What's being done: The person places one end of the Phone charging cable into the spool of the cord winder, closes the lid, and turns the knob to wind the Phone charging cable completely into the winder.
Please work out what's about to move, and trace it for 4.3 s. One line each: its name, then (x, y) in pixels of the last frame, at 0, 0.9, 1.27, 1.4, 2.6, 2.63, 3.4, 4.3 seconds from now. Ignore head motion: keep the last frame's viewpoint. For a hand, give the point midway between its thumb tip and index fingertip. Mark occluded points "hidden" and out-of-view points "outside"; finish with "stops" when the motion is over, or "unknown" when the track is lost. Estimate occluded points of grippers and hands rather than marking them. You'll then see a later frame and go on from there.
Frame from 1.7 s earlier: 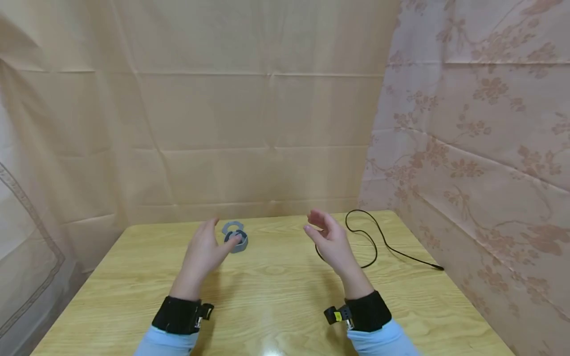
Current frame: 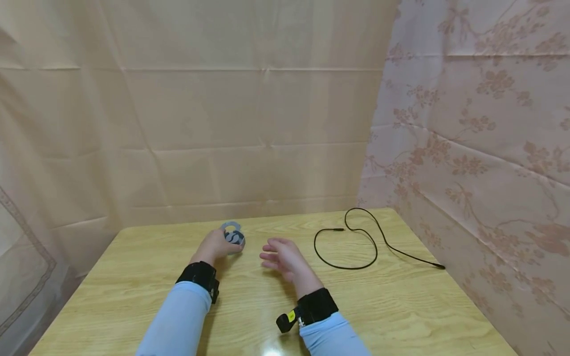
gray-blue cord winder: (234, 237) (236, 238) (242, 239) (244, 240) (263, 280) (263, 281) (270, 296) (267, 300)
left hand: (233, 240) (237, 241) (243, 241) (245, 242) (264, 286) (264, 287) (267, 305) (257, 277)
right hand: (270, 240) (270, 239) (274, 240) (276, 241) (289, 275) (289, 276) (294, 287) (290, 261)

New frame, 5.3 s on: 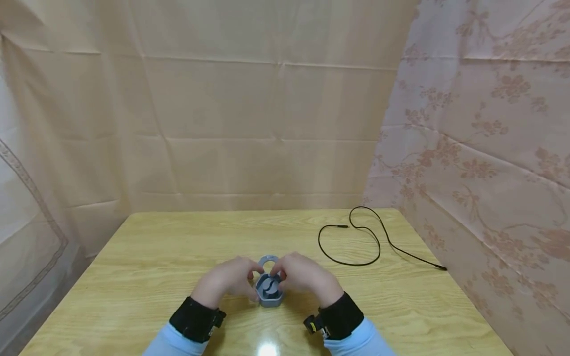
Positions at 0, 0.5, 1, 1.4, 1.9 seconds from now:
left hand: (263, 287) (264, 288) (264, 289) (263, 286) (257, 264)
right hand: (275, 283) (274, 285) (275, 287) (276, 283) (290, 258)

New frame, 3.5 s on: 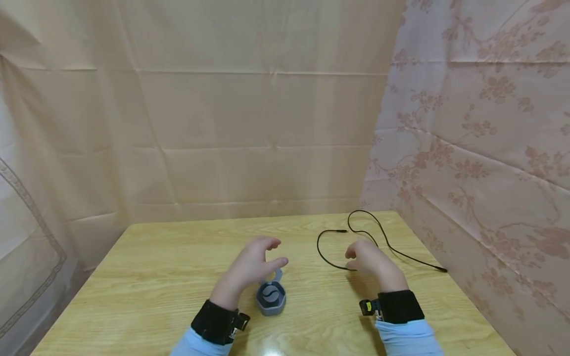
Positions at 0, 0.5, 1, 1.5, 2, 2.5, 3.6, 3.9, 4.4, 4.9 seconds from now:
black phone charging cable: (358, 231) (358, 231) (358, 232) (357, 233) (345, 222) (337, 223) (325, 230) (323, 230) (311, 248) (307, 250)
left hand: (285, 251) (297, 258) (299, 260) (303, 262) (306, 247) (307, 239) (304, 251) (292, 250) (267, 248) (245, 251)
right hand: (346, 261) (351, 269) (353, 273) (351, 264) (341, 239) (323, 240) (314, 249) stops

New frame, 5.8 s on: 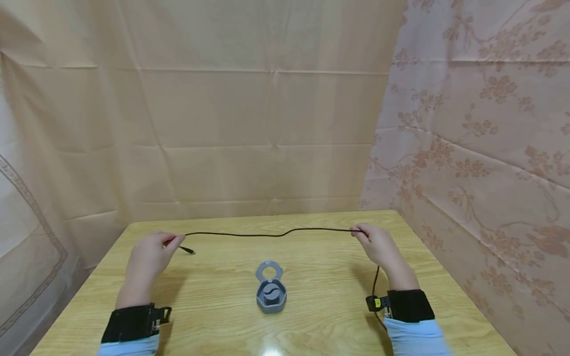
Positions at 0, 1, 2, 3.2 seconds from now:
black phone charging cable: (283, 234) (259, 230) (258, 241) (238, 236)
left hand: (183, 238) (150, 236) (192, 237) (277, 252)
right hand: (352, 232) (366, 227) (325, 236) (291, 254)

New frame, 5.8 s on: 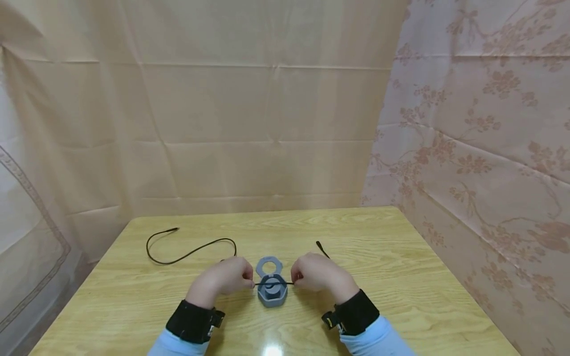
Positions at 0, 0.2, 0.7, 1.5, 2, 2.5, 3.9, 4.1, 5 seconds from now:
left hand: (253, 287) (253, 288) (254, 289) (255, 291) (254, 297) (256, 294) (262, 294) (262, 295) (263, 300)
right hand: (296, 284) (294, 285) (294, 289) (290, 290) (290, 290) (291, 291) (284, 292) stops

